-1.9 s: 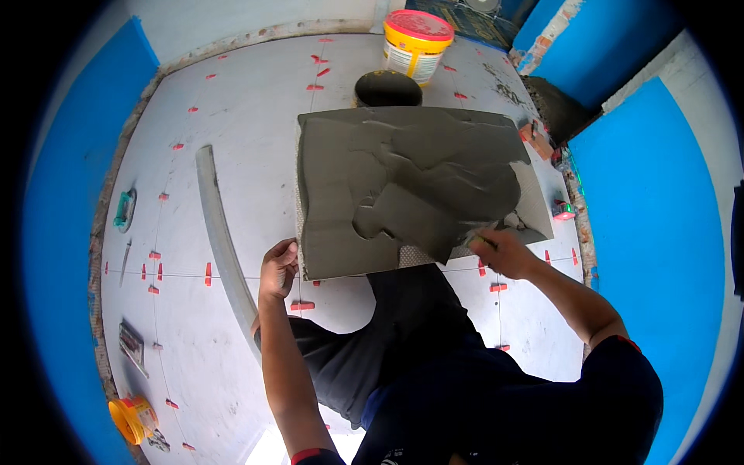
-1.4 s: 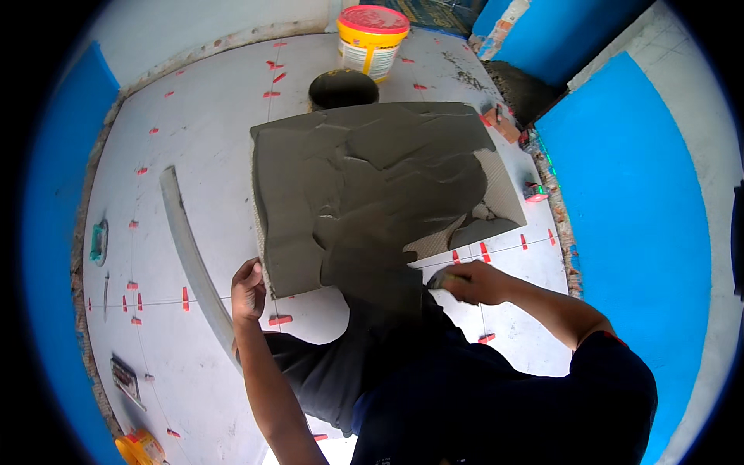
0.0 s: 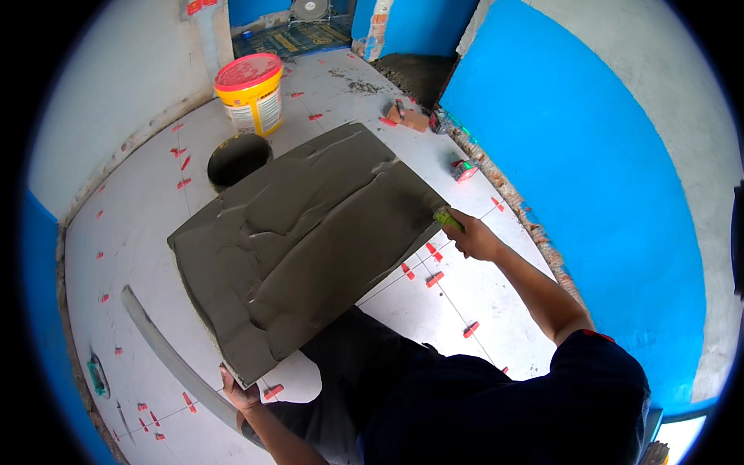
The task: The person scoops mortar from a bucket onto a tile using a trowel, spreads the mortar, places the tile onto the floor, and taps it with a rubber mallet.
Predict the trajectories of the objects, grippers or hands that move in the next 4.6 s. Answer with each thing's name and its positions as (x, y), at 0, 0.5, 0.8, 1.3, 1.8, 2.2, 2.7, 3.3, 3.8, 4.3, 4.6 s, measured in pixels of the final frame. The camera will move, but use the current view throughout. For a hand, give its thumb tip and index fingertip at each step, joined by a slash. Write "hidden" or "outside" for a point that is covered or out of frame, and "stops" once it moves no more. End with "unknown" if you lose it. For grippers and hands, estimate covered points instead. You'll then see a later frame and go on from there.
green-handled trowel: (416, 203) (455, 190) (373, 220) (386, 188) (434, 160) (379, 144) (389, 132) (436, 213) (456, 257) (386, 301) (431, 255)
left hand: (219, 369)/(227, 355) (226, 390)/(229, 378) (227, 387)/(229, 371) (230, 386)/(231, 370) (231, 389)/(234, 374) (231, 389)/(235, 377) (232, 389)/(234, 377) (244, 371)/(238, 366) (245, 371)/(241, 365) (236, 372)/(230, 360) (235, 376)/(229, 364)
right hand: (444, 231)/(445, 217) (476, 211)/(472, 205) (410, 254)/(407, 230) (406, 212)/(410, 197) (444, 179)/(444, 179) (395, 151)/(393, 159) (403, 142)/(406, 152) (464, 222)/(462, 233) (485, 288)/(479, 283) (416, 326)/(420, 316) (450, 294)/(457, 294)

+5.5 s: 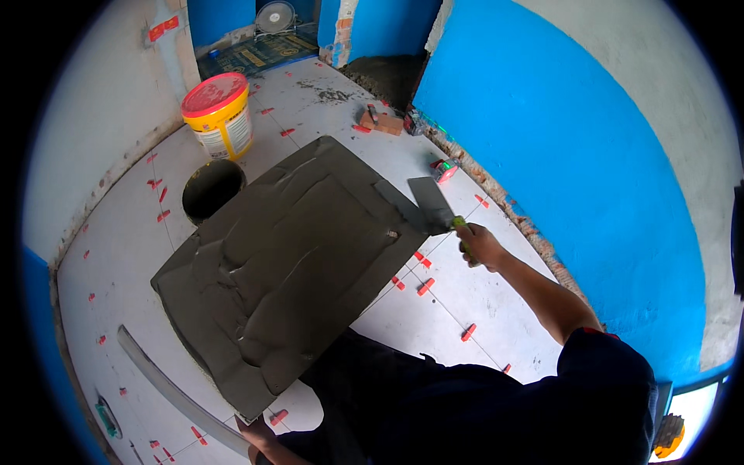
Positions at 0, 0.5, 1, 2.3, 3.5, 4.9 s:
green-handled trowel: (438, 209) (402, 235) (261, 336) (317, 318) (310, 410) (164, 306)
left hand: (246, 410)/(237, 403) (241, 411)/(238, 399) (239, 406)/(243, 398) (231, 419)/(232, 410) (230, 423)/(230, 414) (232, 427)/(233, 419)
right hand: (456, 226)/(459, 239) (425, 261)/(424, 271) (296, 357)/(307, 364) (372, 333)/(373, 331) (352, 407)/(355, 387) (177, 297)/(187, 294)

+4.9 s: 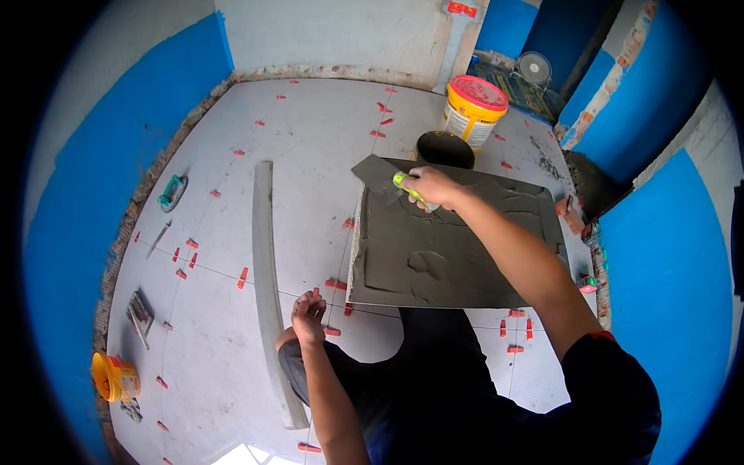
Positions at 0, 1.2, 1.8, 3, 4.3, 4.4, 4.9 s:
large rectangular tile: (459, 238) (459, 238) (459, 238) (448, 281) hidden hidden hidden
green-handled trowel: (386, 178) (484, 157) (484, 157) (484, 157) hidden hidden hidden
left hand: (303, 297)/(310, 294) (288, 357)/(292, 358) (306, 243)/(316, 256) (324, 250)/(330, 269) unknown
right hand: (402, 183)/(405, 190) (503, 156)/(502, 148) (571, 243)/(558, 262) (560, 274)/(536, 297) unknown

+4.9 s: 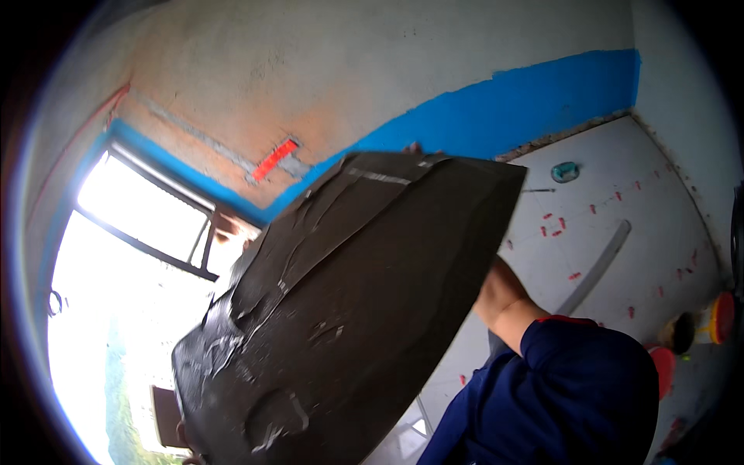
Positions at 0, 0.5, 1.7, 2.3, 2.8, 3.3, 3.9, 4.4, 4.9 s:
large rectangular tile: (343, 308) (289, 240) (282, 266) (343, 272) (356, 270) (355, 272) (356, 273) (361, 277) (356, 274)
left hand: (185, 458)/(175, 435) (140, 342)/(131, 364) (225, 273)/(228, 279) (321, 305)/(327, 304) (343, 306)/(349, 307) (342, 308)/(348, 311) (344, 311)/(350, 314) unknown
right hand: (429, 166)/(403, 171) (342, 211)/(326, 218) (303, 233)/(320, 241) (334, 233)/(344, 222) (344, 237)/(350, 227) (341, 245)/(346, 239) stops

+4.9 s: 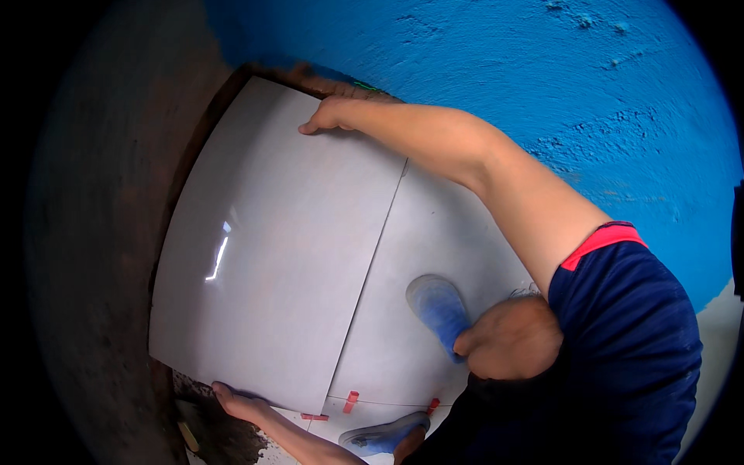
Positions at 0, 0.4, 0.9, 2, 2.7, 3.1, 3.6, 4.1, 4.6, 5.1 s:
large rectangular tile: (273, 244) (271, 246) (270, 263) (264, 262) (266, 266) (278, 255) (279, 254) (279, 255) (289, 283) (258, 259)
left hand: (211, 385)/(217, 375) (215, 382)/(222, 373) (231, 376)/(233, 372) (233, 356)/(241, 353) (232, 354)/(241, 348) (238, 354)/(248, 352) (238, 351)/(244, 347) (238, 346)/(242, 341) (246, 358)/(246, 365) (258, 337)/(226, 352)
right hand: (300, 135)/(319, 118) (302, 127)/(325, 113) (393, 197)/(397, 207) (375, 252)/(386, 264) (376, 250)/(384, 263) (379, 246)/(386, 263) (377, 249)/(384, 265) (375, 250)/(384, 264) (362, 279)/(383, 285) (276, 194)/(265, 167)

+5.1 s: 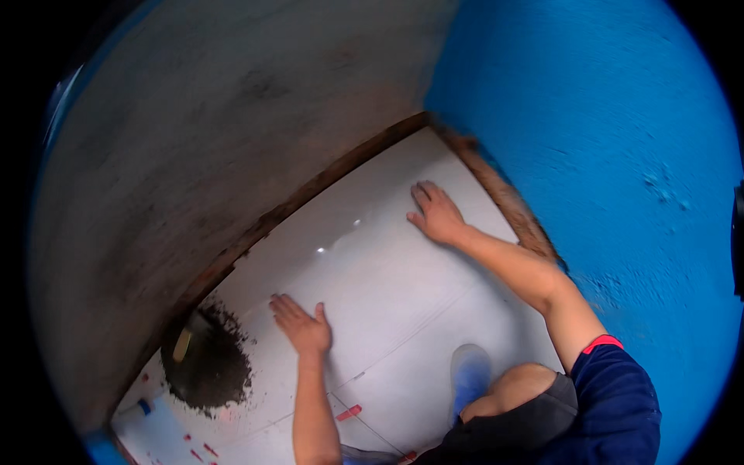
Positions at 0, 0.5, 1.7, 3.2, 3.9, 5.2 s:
large rectangular tile: (366, 250) (379, 266) stops
white-headed rubber mallet: outside outside outside (448, 247) (459, 281) (393, 276)
left hand: (319, 306)/(282, 297) (349, 310)/(315, 303) (240, 463)/(219, 439) (356, 309)/(335, 290) (339, 325)/(326, 302) (325, 318)/(289, 312)
right hand: (415, 213)/(418, 188) (391, 191)/(387, 169) (386, 386)/(375, 373) (475, 294)/(470, 265) (479, 307)/(475, 305) (424, 313)/(437, 316)

